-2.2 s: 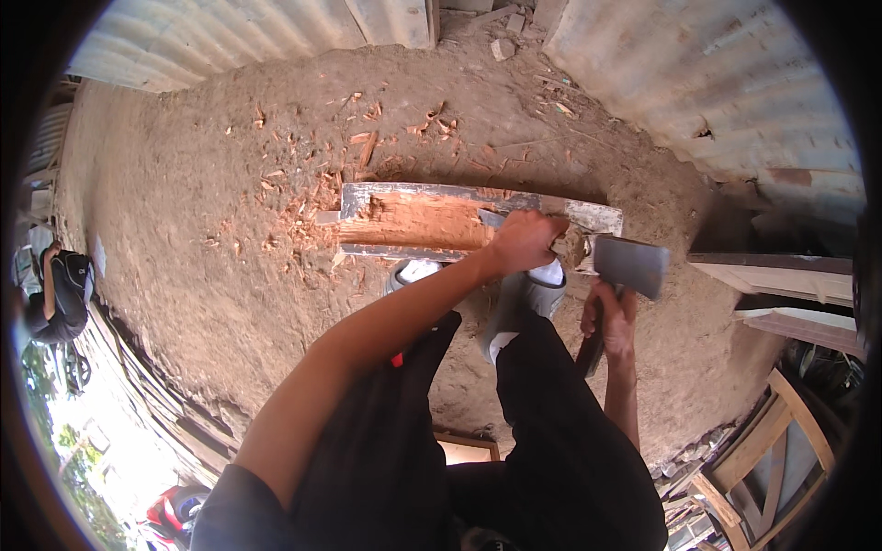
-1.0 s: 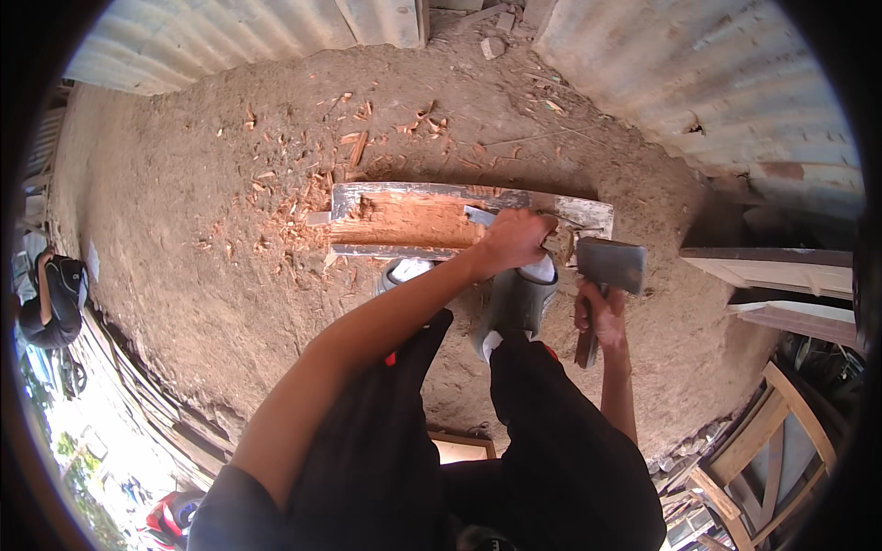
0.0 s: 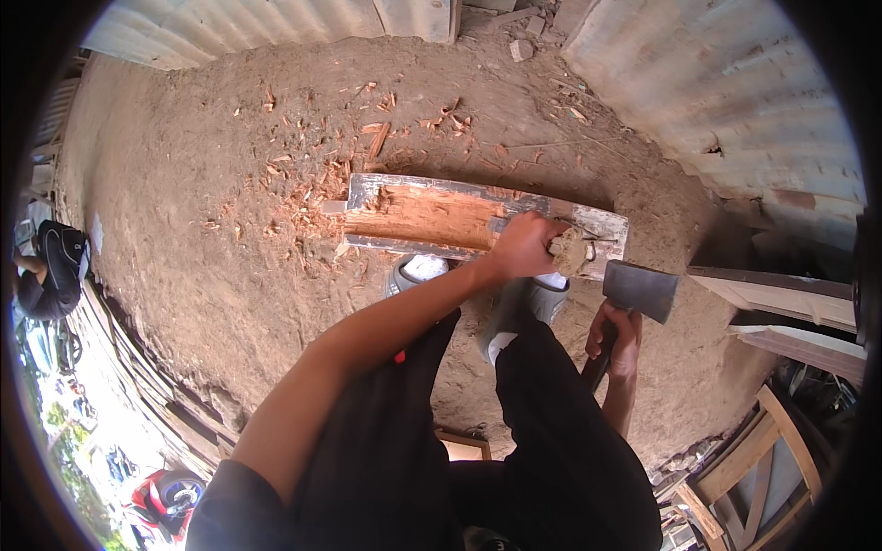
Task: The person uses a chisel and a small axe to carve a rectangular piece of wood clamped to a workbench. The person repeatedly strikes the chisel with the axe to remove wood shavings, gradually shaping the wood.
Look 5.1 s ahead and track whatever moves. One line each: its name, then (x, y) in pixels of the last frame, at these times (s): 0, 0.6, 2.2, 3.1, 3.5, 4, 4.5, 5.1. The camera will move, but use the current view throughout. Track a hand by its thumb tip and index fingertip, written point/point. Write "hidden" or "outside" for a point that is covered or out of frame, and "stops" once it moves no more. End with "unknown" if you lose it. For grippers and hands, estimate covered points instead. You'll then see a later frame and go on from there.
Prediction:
small axe: (628, 309) (616, 295) (632, 296) (630, 312) (611, 284) (630, 289) (637, 315) (645, 294)
right hand: (608, 307)/(607, 301) (593, 305)/(590, 301) (603, 306)/(603, 302) (601, 307)/(600, 298) (591, 298)/(589, 304) (610, 297)/(606, 300) (607, 307)/(603, 303) (617, 296)/(613, 293)

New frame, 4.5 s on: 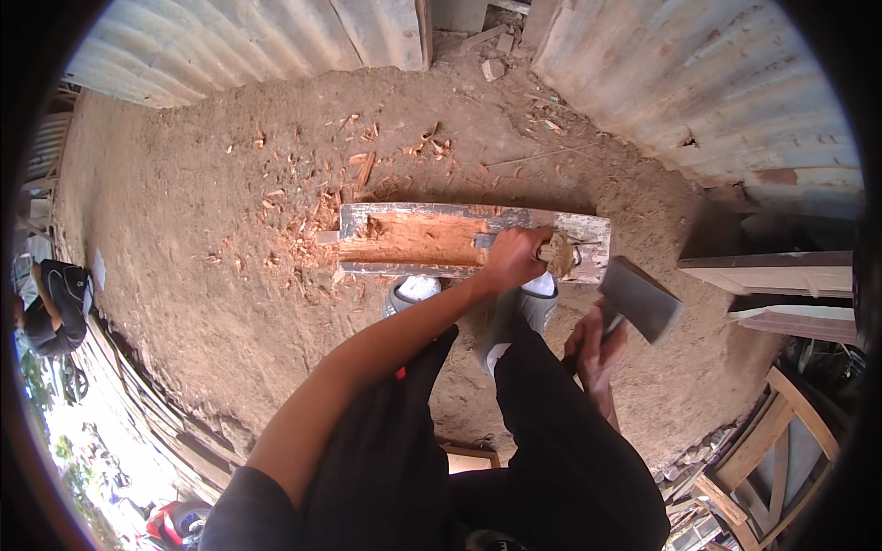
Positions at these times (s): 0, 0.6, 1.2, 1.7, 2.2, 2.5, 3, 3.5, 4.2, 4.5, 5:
small axe: (624, 313) (629, 292) (610, 287) (645, 296) (594, 283) (590, 289) (612, 288) (596, 293) (613, 293) (626, 281) (610, 298)
right hand: (593, 308)/(590, 305) (602, 297)/(598, 295) (594, 295)/(590, 295) (612, 294)/(605, 298) (573, 293)/(573, 297) (568, 300)/(568, 301) (590, 295)/(586, 297) (570, 298)/(571, 301) (588, 296)/(580, 300) (610, 284)/(599, 290) (584, 302)/(579, 301)

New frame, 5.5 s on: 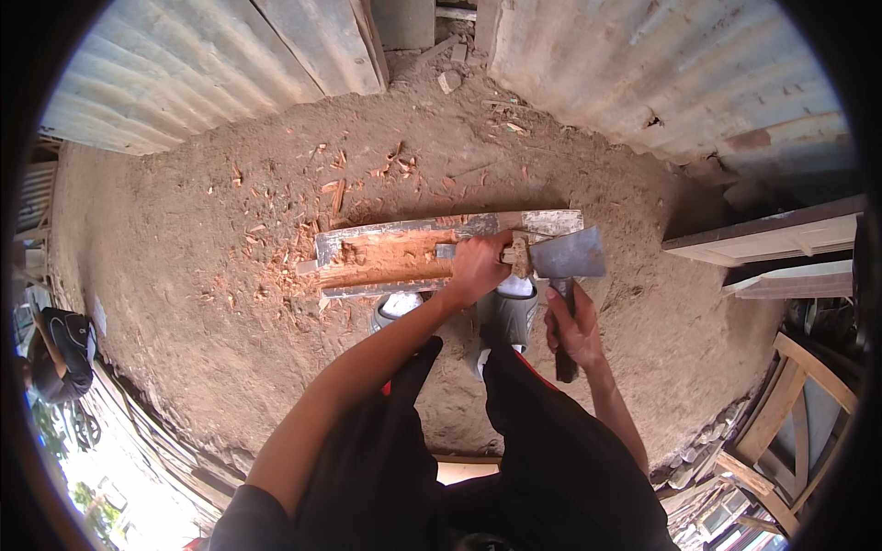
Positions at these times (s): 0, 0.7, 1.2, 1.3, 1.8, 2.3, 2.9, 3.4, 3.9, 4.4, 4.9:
wooden-handled chisel: (485, 255) (483, 253) (456, 254) (457, 256) (410, 252) (383, 248) (487, 276) (495, 279) (495, 276) (501, 275) (494, 269)
small axe: (565, 275) (562, 278) (543, 274) (551, 271) (590, 235) (565, 219) (600, 284) (578, 331) (604, 337) (618, 316) (569, 312)
left hand: (502, 260)/(510, 243) (507, 261)/(513, 243) (488, 257)/(485, 245) (485, 257)/(482, 246) (434, 244)/(427, 239) (413, 223)/(405, 239) (518, 291)/(508, 282) (521, 292)/(516, 278) (522, 290)/(516, 274) (531, 288)/(524, 271) (529, 279)/(518, 265)
right hand: (554, 290)/(554, 295) (547, 293)/(550, 302) (531, 292)/(532, 299) (535, 289)/(534, 295) (575, 242)/(582, 228) (558, 231)/(567, 214) (574, 296)/(574, 289) (554, 345)/(555, 333) (566, 342)/(568, 323) (577, 314)/(574, 310) (543, 324)/(548, 307)

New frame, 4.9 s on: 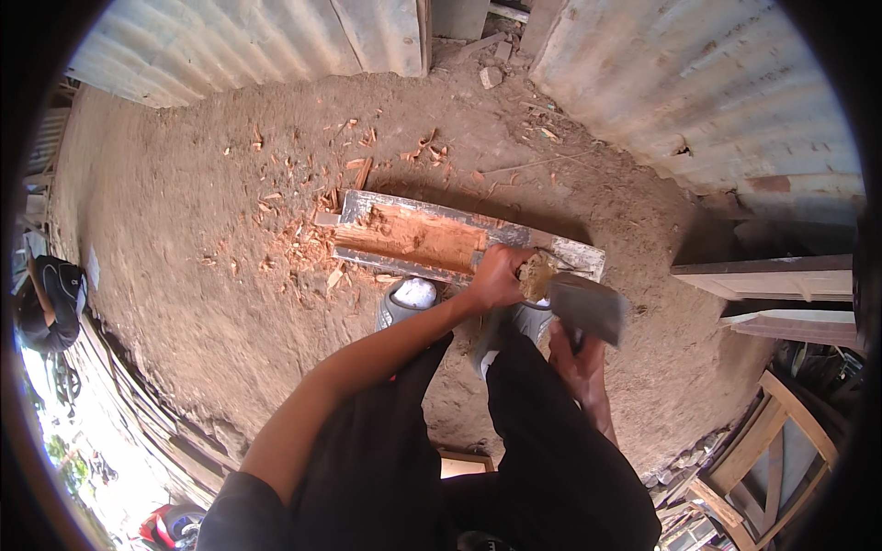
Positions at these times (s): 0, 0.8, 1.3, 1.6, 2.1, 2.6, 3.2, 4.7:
small axe: (583, 321) (581, 319) (584, 319) (579, 320) (583, 323) (609, 324) (573, 315) (593, 304)
right hand: (556, 330)/(562, 313) (564, 323)/(568, 309) (565, 320)/(572, 311) (561, 320)/(569, 305) (565, 326)/(571, 310) (584, 320)/(586, 308) (555, 317)/(568, 305) (559, 306)/(565, 313)

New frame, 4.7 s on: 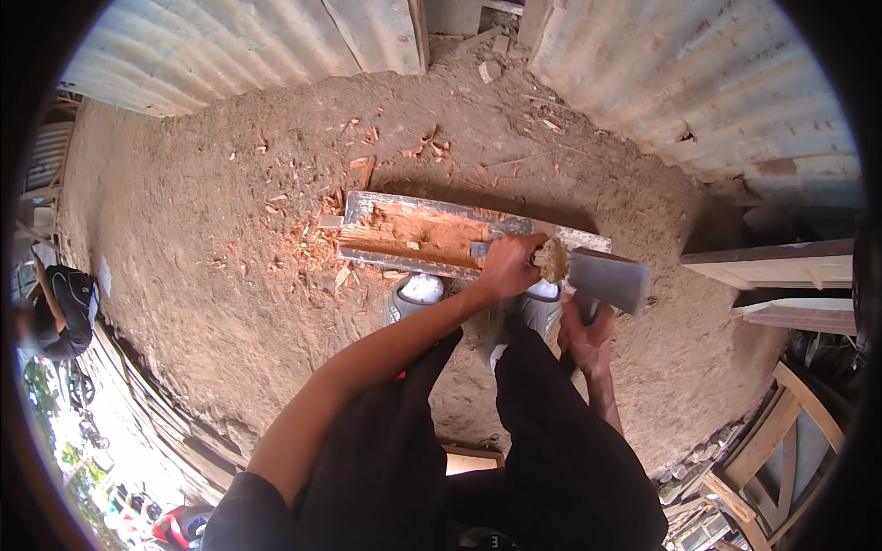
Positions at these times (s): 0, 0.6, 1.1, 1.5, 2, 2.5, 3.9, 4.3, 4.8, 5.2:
small axe: (598, 295) (623, 283) (605, 293) (609, 292) (610, 295) (607, 306) (591, 299) (587, 297) (616, 302) (594, 299)
right hand: (564, 297)/(571, 304) (619, 273)/(600, 298) (599, 279)/(582, 302) (608, 284)/(588, 306) (611, 291)/(587, 311) (603, 304)/(581, 318) (586, 295)/(576, 318) (581, 295)/(574, 320) (592, 294)/(578, 316) (594, 292)/(582, 311)

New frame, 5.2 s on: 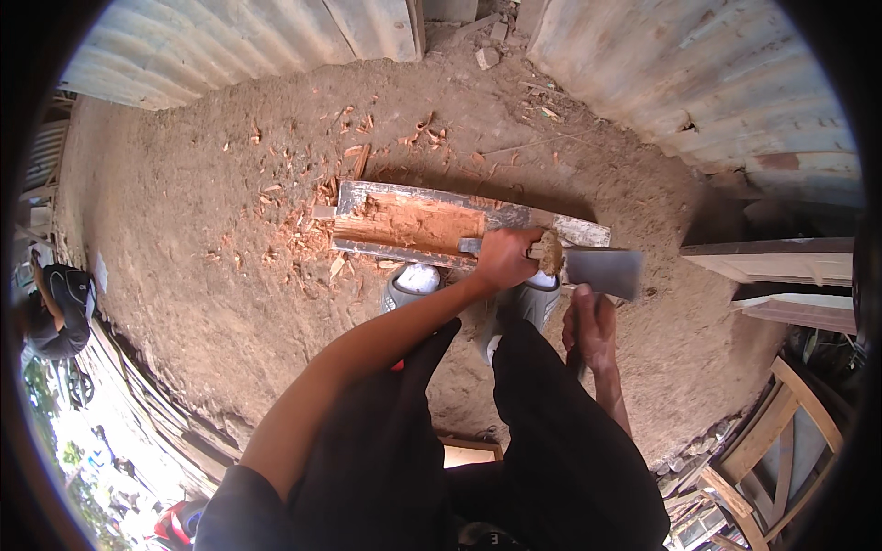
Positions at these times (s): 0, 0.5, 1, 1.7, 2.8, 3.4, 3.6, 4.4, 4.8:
small axe: (595, 289) (597, 283) (606, 294) (610, 300) (598, 298) (602, 293) (590, 295) (616, 292) (616, 302)
left hand: (532, 256)/(542, 239) (532, 257)/(539, 241) (526, 264)/(532, 246) (555, 276)/(554, 253) (545, 271)/(540, 251) stops
right hand: (596, 282)/(583, 302) (593, 277)/(578, 298) (599, 287)/(586, 304) (610, 295)/(587, 313) (577, 297)/(576, 289) (582, 291)/(582, 283) (580, 293)/(580, 283) (597, 286)/(590, 296) (584, 293)/(578, 302)

